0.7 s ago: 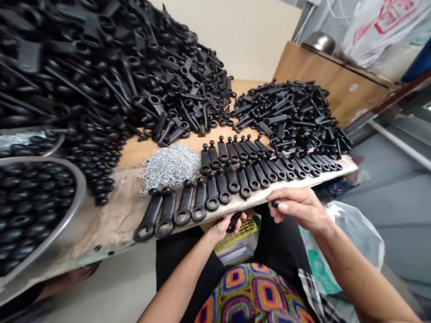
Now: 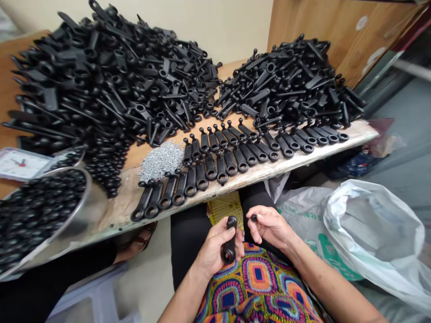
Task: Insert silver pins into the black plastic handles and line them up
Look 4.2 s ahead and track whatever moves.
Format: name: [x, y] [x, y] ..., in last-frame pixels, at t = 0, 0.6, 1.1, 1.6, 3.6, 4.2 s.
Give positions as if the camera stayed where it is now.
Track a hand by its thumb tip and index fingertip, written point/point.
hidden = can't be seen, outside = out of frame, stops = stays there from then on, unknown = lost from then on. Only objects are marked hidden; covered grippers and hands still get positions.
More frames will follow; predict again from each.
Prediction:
black plastic handle: [230, 240] [225, 231] [225, 233] [225, 234] [124, 197] [118, 202]
small black plastic ball cap: [254, 218] [238, 231] [234, 235] [232, 234] hidden [119, 187]
left hand: [235, 231]/[234, 230] [231, 233]/[231, 220] [221, 240]/[222, 220] [227, 236]/[216, 219] [116, 199]/[124, 188] [134, 208]/[132, 200]
right hand: [258, 218]/[248, 217] [240, 235]/[235, 229] [235, 235]/[233, 237] [235, 231]/[234, 236] [169, 145]/[167, 149] [169, 149]/[170, 154]

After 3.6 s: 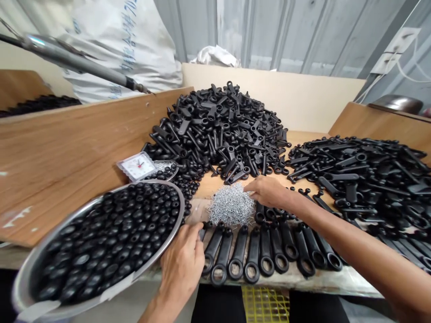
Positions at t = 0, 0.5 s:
left hand: [195, 236]/[203, 224] [212, 260]/[211, 247]

